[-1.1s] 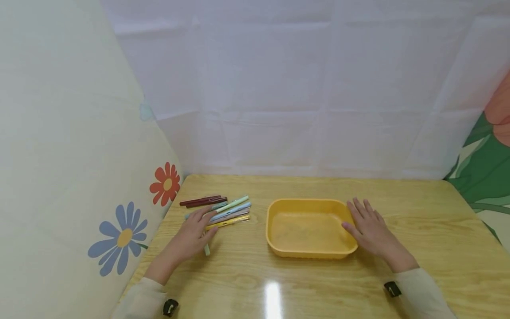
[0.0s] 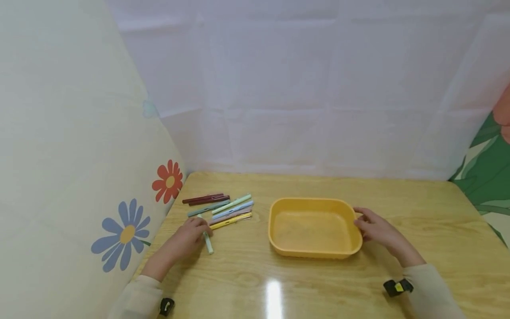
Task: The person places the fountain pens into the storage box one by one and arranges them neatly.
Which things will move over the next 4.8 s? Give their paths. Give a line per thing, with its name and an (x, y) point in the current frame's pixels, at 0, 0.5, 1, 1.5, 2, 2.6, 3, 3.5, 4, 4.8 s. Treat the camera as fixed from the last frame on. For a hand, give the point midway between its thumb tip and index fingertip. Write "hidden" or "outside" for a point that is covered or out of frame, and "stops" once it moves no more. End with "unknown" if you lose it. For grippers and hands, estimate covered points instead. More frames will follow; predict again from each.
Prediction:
pale green fountain pen: (207, 238) (205, 241) (216, 239) (235, 250) (249, 253) (250, 252) (241, 252) (247, 242) (258, 231) (283, 221)
left hand: (193, 234) (194, 241) (205, 236) (225, 248) (233, 244) (229, 236) (227, 235) (232, 228) (245, 217) (268, 207)

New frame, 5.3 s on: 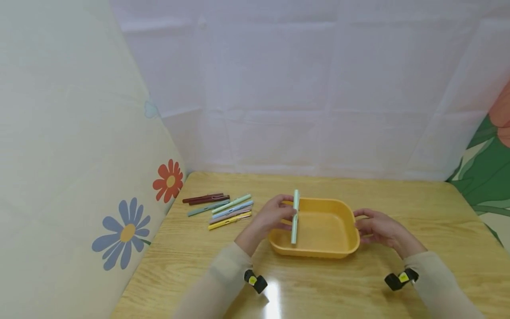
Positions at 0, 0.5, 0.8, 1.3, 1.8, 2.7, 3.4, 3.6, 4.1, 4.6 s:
pale green fountain pen: (295, 216) (308, 218) (312, 218) (319, 220) (329, 227) (335, 230) stops
left hand: (279, 204) (292, 207) (295, 208) (303, 212) (313, 221) (319, 232) (316, 232) (313, 230) (305, 222) (283, 215)

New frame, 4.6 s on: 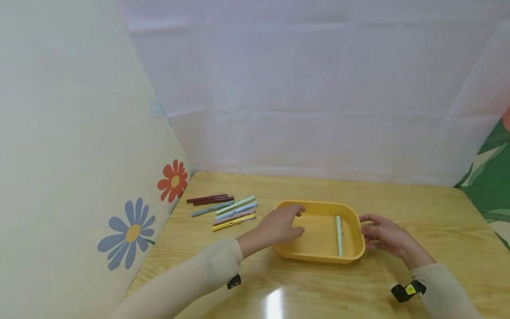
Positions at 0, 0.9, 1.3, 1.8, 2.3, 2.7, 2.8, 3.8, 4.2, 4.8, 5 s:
yellow fountain pen: (234, 222) (234, 222) (234, 222) (234, 222) (237, 223) (236, 227) (236, 227) (250, 230) (257, 229) (268, 223) (273, 222)
left hand: (287, 218) (242, 217) (230, 219) (226, 221) (225, 221) (224, 224) (224, 224) (238, 223) (244, 223) (256, 216) (260, 213)

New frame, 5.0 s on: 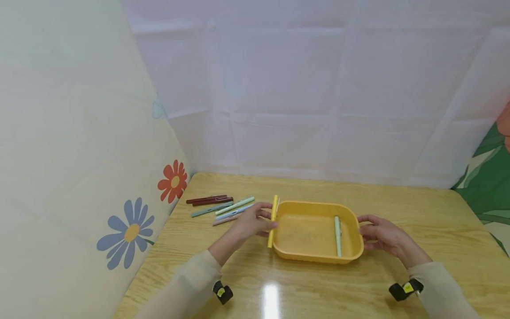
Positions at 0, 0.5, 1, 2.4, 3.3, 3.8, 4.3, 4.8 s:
yellow fountain pen: (273, 222) (286, 219) (296, 219) (316, 227) (322, 229) (326, 231) (327, 232) (330, 234)
left hand: (260, 214) (272, 211) (282, 211) (302, 219) (306, 223) (311, 227) (312, 228) (314, 231)

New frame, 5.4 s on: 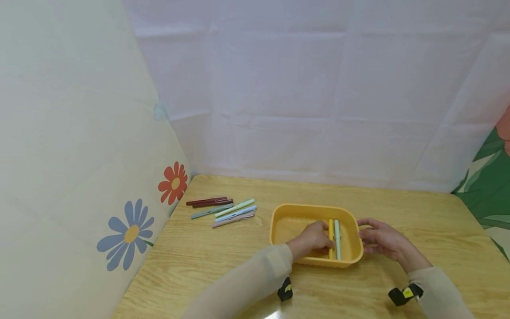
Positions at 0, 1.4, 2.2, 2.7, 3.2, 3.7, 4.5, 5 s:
lilac fountain pen: (234, 220) (234, 220) (234, 220) (234, 220) (234, 220) (234, 224) (231, 231) (231, 228)
left hand: (315, 238) (293, 218) (254, 210) (237, 214) (229, 218) (226, 219) stops

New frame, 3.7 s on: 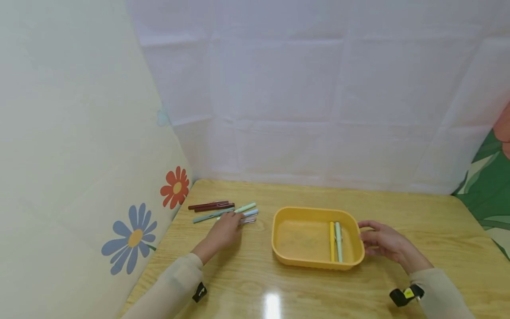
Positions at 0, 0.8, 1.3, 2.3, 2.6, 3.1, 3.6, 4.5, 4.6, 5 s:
lilac fountain pen: (241, 222) (238, 229) (238, 226) (253, 226) (258, 225) (265, 222) (277, 219) (293, 218) (294, 219) (299, 222)
left hand: (228, 222) (224, 227) (227, 224) (240, 219) (243, 220) (251, 218) (261, 215) (277, 215) (279, 216) (285, 220)

